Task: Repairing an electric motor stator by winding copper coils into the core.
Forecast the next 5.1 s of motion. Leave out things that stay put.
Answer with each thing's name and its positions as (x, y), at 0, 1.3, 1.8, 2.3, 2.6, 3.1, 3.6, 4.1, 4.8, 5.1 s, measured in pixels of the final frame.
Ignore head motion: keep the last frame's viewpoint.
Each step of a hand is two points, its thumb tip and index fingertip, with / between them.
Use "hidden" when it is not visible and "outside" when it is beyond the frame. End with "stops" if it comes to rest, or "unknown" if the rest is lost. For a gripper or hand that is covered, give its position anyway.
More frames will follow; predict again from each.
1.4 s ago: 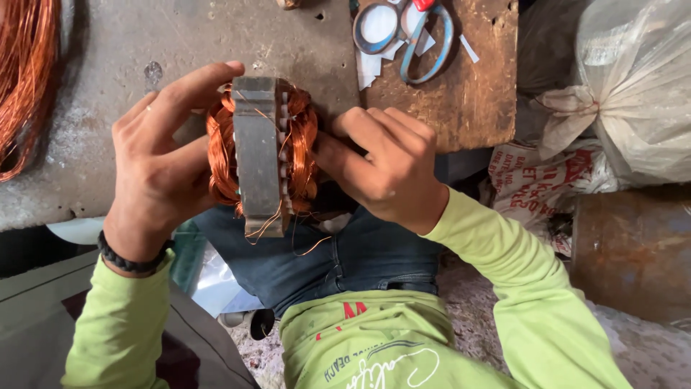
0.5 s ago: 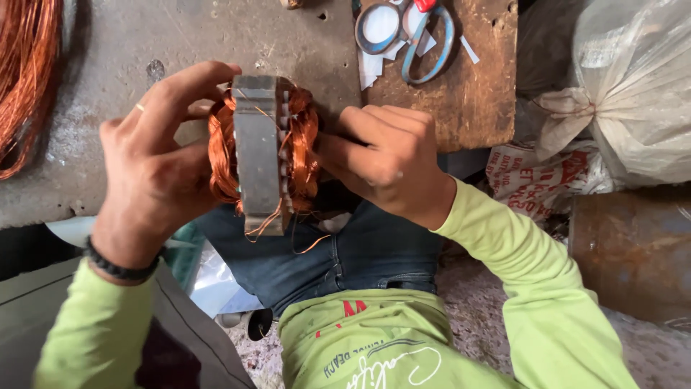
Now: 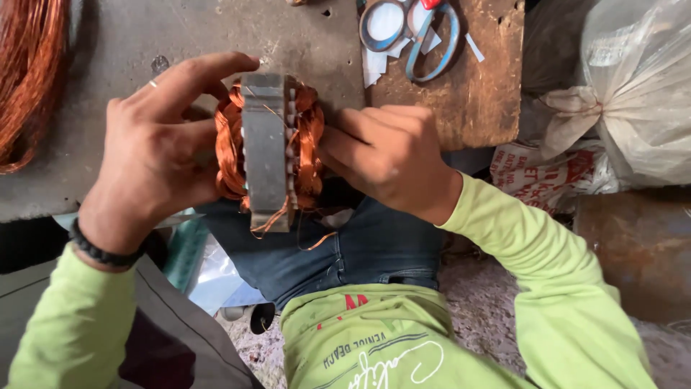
motor stator with copper windings: (267, 149) (278, 134) (267, 147) (269, 144) (270, 147) (267, 148) (284, 154) (279, 149) (272, 134) (269, 132)
red-handled screwdriver: (431, 3) (431, 3) (431, 3) (431, 3) (431, 3) (431, 3) (431, 3) (431, 3) (458, 109) (467, 144)
left hand: (258, 149)/(242, 134) (257, 156)/(256, 120) (258, 156)/(259, 120) (256, 144)/(255, 116) (253, 146)/(253, 122) (251, 140)/(247, 130) (261, 147)/(242, 146) (253, 150)/(249, 135) (244, 173)/(257, 105) (214, 144)/(244, 105)
right hand: (325, 156)/(322, 139) (334, 156)/(327, 140) (319, 152)/(311, 128) (329, 139)/(318, 133) (326, 150)/(326, 137) (333, 142)/(320, 134) (339, 164)/(337, 151) (329, 156)/(332, 143) unknown

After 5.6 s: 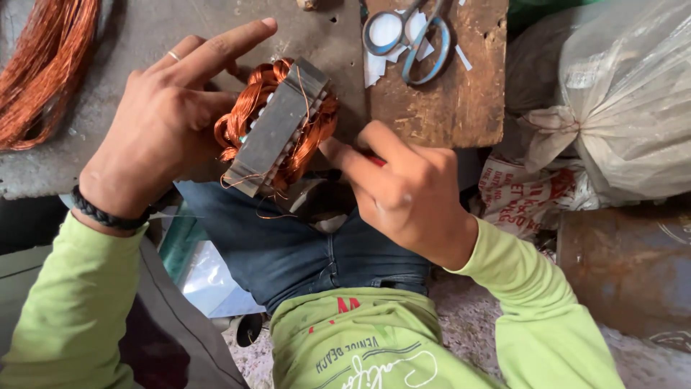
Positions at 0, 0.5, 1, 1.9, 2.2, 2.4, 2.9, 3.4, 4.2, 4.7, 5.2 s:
motor stator with copper windings: (276, 128) (281, 124) (276, 123) (282, 124) (287, 123) (287, 123) (293, 123) (294, 123) (281, 127) stops
red-handled screwdriver: (373, 160) (358, 154) (357, 165) (364, 171) (364, 167) (370, 169) (377, 163) (378, 164) (401, 57) stops
left hand: (247, 128)/(259, 105) (254, 119)/(253, 101) (251, 130)/(262, 98) (245, 126)/(258, 98) (251, 116)/(252, 103) (256, 119)/(250, 106) (244, 140)/(251, 122) (243, 178)/(241, 143) (273, 174)/(268, 110) (281, 175)/(271, 110) (268, 159)/(267, 114)
right hand: (353, 165)/(325, 140) (364, 173)/(342, 151) (369, 174)/(329, 154) (374, 180)/(333, 156) (373, 189)/(335, 149) (383, 187)/(343, 154) (378, 175)/(341, 148) (407, 176)/(377, 151) (324, 142)/(334, 147) (335, 152)/(331, 143) (343, 158)/(343, 118)

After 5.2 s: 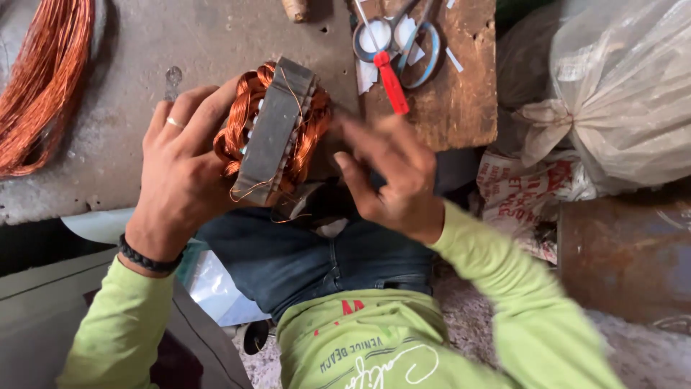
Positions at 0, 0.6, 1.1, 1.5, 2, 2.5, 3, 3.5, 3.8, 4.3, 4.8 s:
motor stator with copper windings: (274, 130) (279, 125) (272, 120) (276, 122) (279, 123) (283, 126) (287, 128) (290, 129) (282, 130) (277, 129) (284, 127)
left hand: (262, 165)/(258, 120) (276, 174)/(261, 119) (277, 164)/(261, 113) (284, 173)/(265, 115) (286, 173)/(268, 117) (279, 176)/(268, 121) (277, 185)/(270, 125) (280, 187)/(272, 127) (276, 183)/(263, 133) (286, 201)/(256, 126) (273, 149)/(212, 66)
right hand: (335, 161)/(334, 122) (312, 131)/(309, 63) (529, 379)/(510, 388) (409, 290)/(413, 287) (325, 138)/(332, 137) (328, 144)/(340, 150) (326, 150)/(328, 145) (330, 151)/(343, 155) (330, 149)/(343, 149) (326, 149)/(334, 142) (325, 150)/(328, 141)

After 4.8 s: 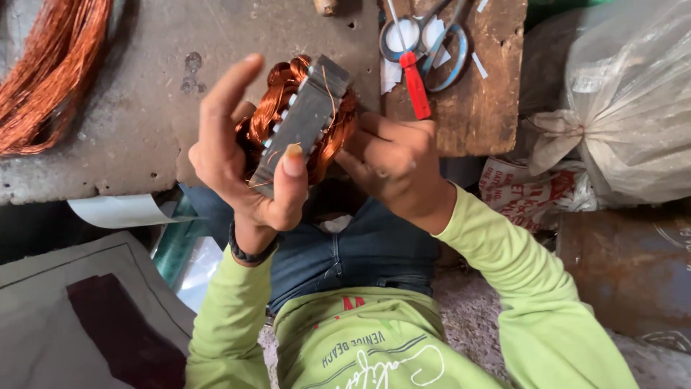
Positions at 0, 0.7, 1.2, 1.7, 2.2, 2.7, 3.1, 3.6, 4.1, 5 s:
motor stator with copper windings: (299, 125) (303, 125) (300, 118) (297, 120) (294, 118) (303, 114) (299, 109) (307, 98) (289, 99) (259, 92)
left hand: (289, 147)/(232, 59) (294, 144)/(263, 60) (292, 137)/(267, 65) (286, 135)/(261, 59) (285, 133)/(267, 57) (289, 124)/(272, 54) (289, 119)/(270, 55) (304, 99)/(287, 49) (314, 52)/(281, 14) (248, 6)/(249, 7)
right hand: (337, 150)/(341, 141) (332, 153)/(333, 140) (339, 149)/(342, 139) (334, 145)/(344, 146) (326, 147)/(334, 141) (343, 158)/(333, 147) (350, 158)/(331, 142) (346, 153)/(333, 141) (305, 164)/(285, 146) (295, 152)/(284, 141)

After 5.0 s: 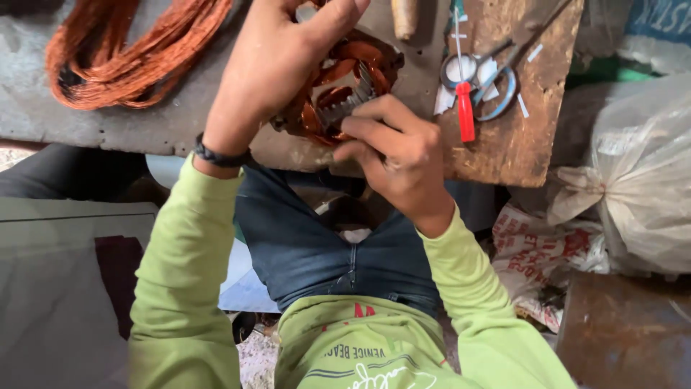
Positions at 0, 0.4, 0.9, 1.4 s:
motor stator with copper windings: (337, 78) (350, 88) (364, 111) (343, 126)
left hand: (354, 2)/(347, 6) (392, 41)/(351, 32) (409, 102)/(379, 57) (380, 138)/(384, 61)
right hand: (350, 139)/(345, 125) (362, 155)/(348, 139) (385, 177)/(368, 171) (357, 200)/(377, 172)

